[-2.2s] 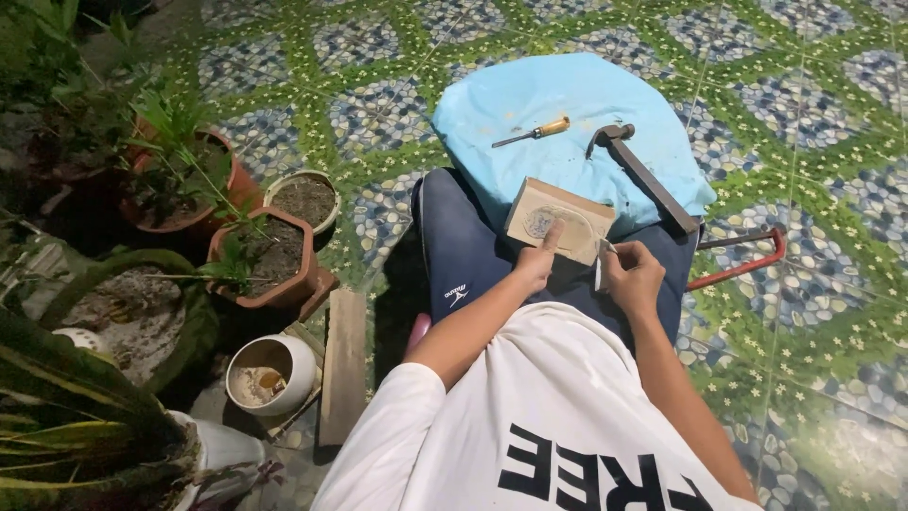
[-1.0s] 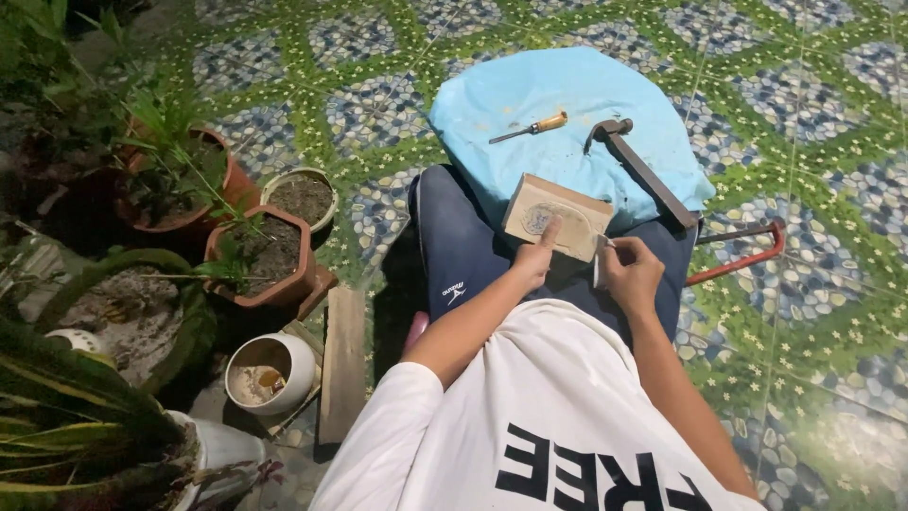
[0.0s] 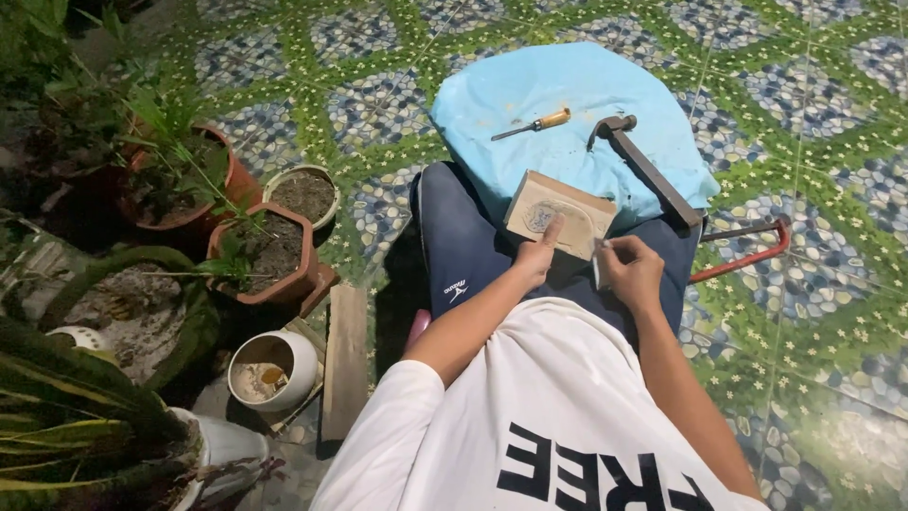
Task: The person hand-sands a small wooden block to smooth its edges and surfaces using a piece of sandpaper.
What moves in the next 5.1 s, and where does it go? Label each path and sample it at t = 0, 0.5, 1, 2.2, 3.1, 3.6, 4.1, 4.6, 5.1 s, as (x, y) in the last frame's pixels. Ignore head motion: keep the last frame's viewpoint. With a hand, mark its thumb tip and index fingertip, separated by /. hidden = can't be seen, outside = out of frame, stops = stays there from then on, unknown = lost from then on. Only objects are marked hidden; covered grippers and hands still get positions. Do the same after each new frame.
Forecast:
right hand: (607, 248)/(609, 241) (603, 252)/(604, 246) (604, 252)/(606, 246) (598, 243)/(604, 241) (605, 239)/(611, 236) (599, 248)/(604, 242) (590, 253)/(594, 247) (595, 252)/(600, 246) (599, 247)/(604, 242)

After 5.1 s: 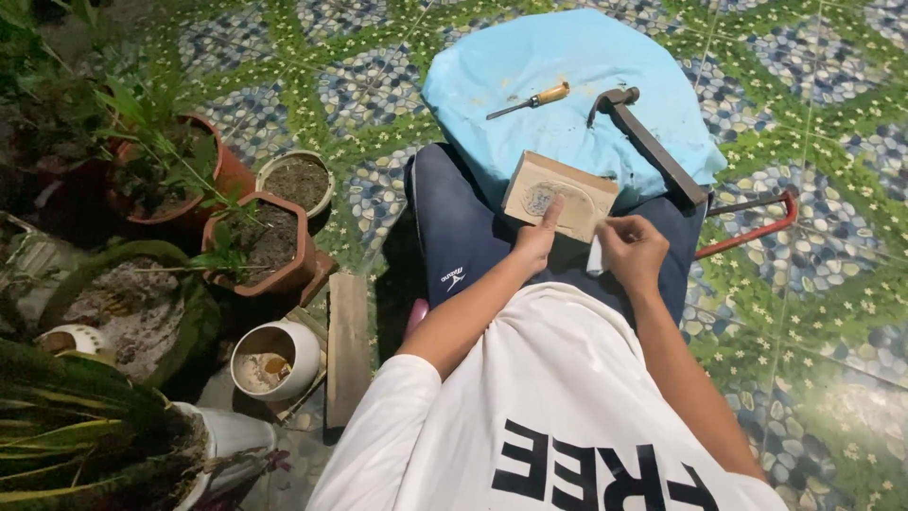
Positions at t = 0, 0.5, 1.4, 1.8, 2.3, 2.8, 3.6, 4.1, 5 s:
small wooden block: (560, 197) (558, 198) (560, 197) (560, 197) (560, 198) (560, 197) (562, 199) (566, 188) (563, 109)
folded piece of sandpaper: (596, 253) (593, 251) (598, 252) (595, 262) (600, 260) (608, 256) (602, 250) (609, 223) (633, 134)
left hand: (565, 196)/(554, 233) (565, 195)/(554, 233) (566, 197)/(555, 233) (565, 197)/(554, 235) (566, 195)/(554, 234) (567, 197)/(554, 235) (564, 200)/(556, 231) (567, 171)/(573, 201) (566, 122)/(549, 120)
right hand: (601, 227)/(606, 221) (601, 225)/(606, 220) (606, 226)/(612, 220) (594, 238)/(599, 232) (600, 233)/(604, 229) (609, 231)/(613, 226) (604, 221)/(611, 218) (612, 196)/(621, 194) (632, 125)/(635, 120)

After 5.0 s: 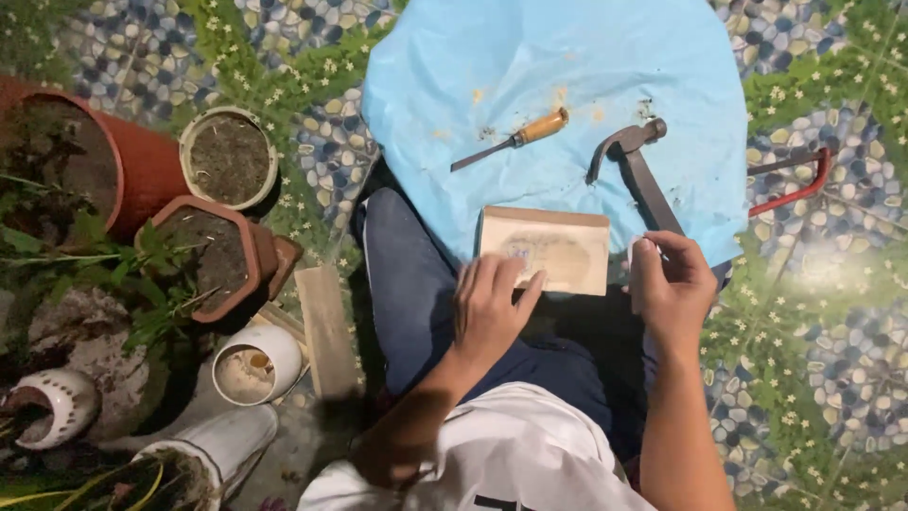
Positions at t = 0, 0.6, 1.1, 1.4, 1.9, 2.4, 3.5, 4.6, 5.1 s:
small wooden block: (543, 251) (542, 236) (536, 229) (534, 228) (537, 232) (539, 235) (536, 234) (538, 239) (543, 244)
folded piece of sandpaper: (634, 261) (578, 219) (567, 212) (564, 214) (578, 212) (600, 244) (587, 230) (572, 218) (584, 224)
left hand: (545, 274)/(524, 269) (569, 249)/(506, 189) (563, 240)/(509, 185) (560, 237)/(508, 186) (557, 238)/(528, 179) (544, 234)/(510, 182) (549, 233)/(520, 189) (551, 236)/(522, 192) (562, 242)/(523, 193)
right hand: (635, 247)/(641, 239) (590, 232)/(583, 209) (578, 225)/(568, 209) (574, 229)/(567, 210) (575, 218)/(574, 203) (591, 243)/(600, 231) (573, 228)/(576, 225) (568, 219)/(565, 214) (578, 228)/(578, 216)

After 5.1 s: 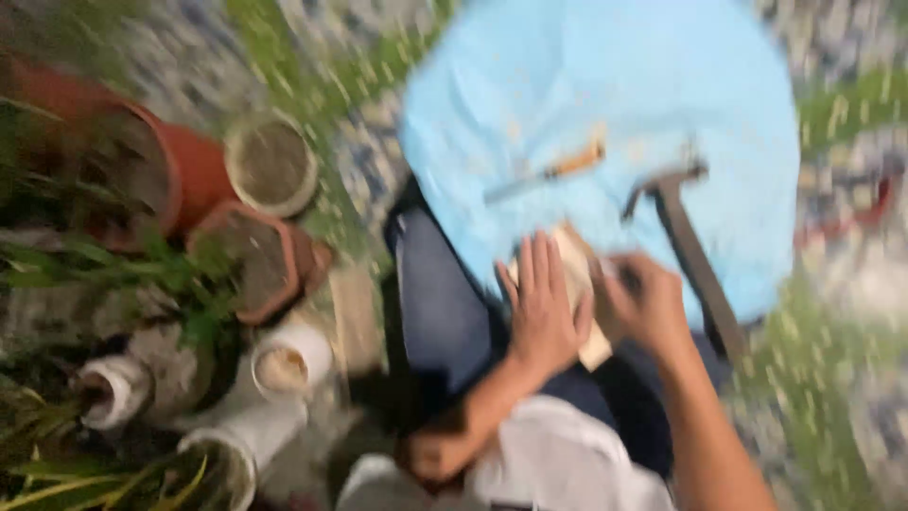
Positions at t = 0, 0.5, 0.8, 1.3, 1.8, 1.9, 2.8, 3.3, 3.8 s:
right hand: (606, 275)/(607, 262) (603, 270)/(600, 265) (593, 259)/(590, 260) (592, 265)/(593, 267) (589, 264)/(585, 260) (590, 266)/(586, 261) (602, 276)/(598, 265) stops

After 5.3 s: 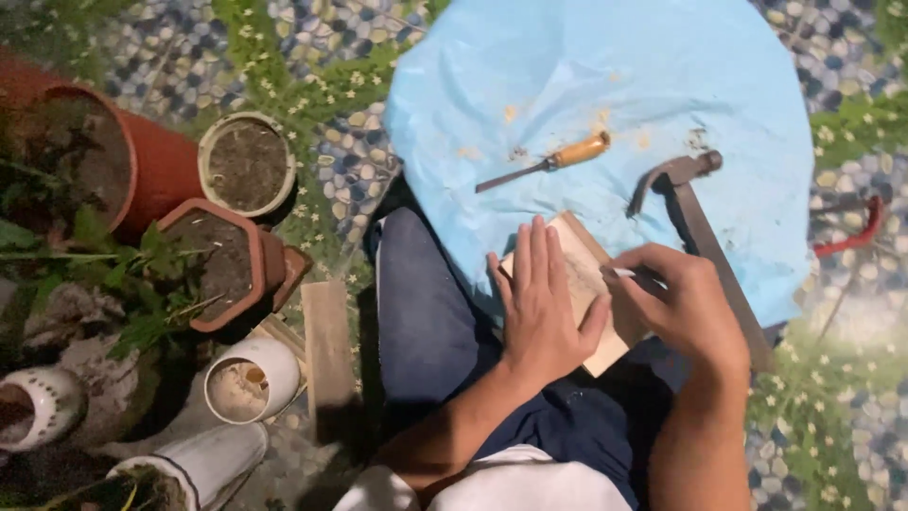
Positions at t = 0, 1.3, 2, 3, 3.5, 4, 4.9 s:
folded piece of sandpaper: (624, 274) (677, 314) (643, 301) (634, 294) (637, 292) (639, 296) (615, 281)
left hand: (604, 300)/(554, 230) (593, 297)/(542, 242) (579, 309)/(549, 254) (584, 309)/(546, 254) stops
right hand: (619, 275)/(609, 262) (664, 312)/(662, 307) (633, 300)/(632, 290) (632, 298)/(625, 285) (635, 295)/(629, 286) (635, 300)/(630, 285) (614, 281)/(607, 275)

